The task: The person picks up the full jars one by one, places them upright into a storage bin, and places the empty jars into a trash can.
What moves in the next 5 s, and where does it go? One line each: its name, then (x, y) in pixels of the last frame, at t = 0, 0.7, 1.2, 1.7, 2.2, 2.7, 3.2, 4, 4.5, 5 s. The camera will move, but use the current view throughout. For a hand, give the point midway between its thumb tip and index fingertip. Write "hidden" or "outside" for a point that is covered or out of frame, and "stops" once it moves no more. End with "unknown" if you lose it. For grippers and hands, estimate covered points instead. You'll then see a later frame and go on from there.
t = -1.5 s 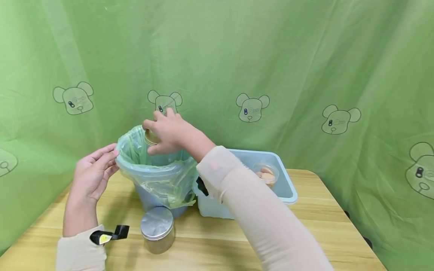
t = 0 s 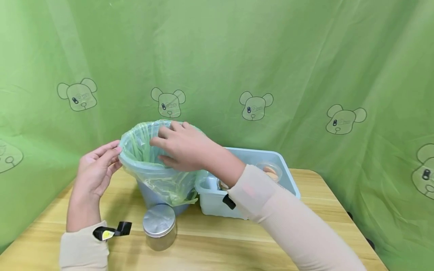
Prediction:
empty clear jar with silver lid: (160, 227) (160, 227) (160, 227) (160, 227) (157, 229) (157, 229) (158, 232) (159, 237) (157, 229) (152, 214)
right hand: (169, 152) (168, 182) (169, 205) (166, 223) (161, 232) (162, 232) (162, 235) (164, 243) (164, 234) (159, 220)

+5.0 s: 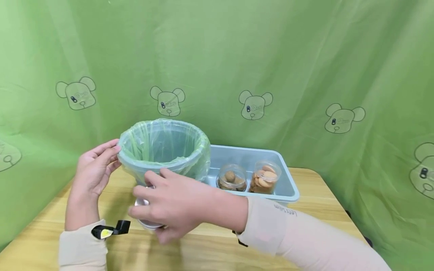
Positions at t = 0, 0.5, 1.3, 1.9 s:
empty clear jar with silver lid: (152, 213) (143, 187) (149, 145) (161, 132)
right hand: (159, 219) (147, 190) (156, 146) (166, 133)

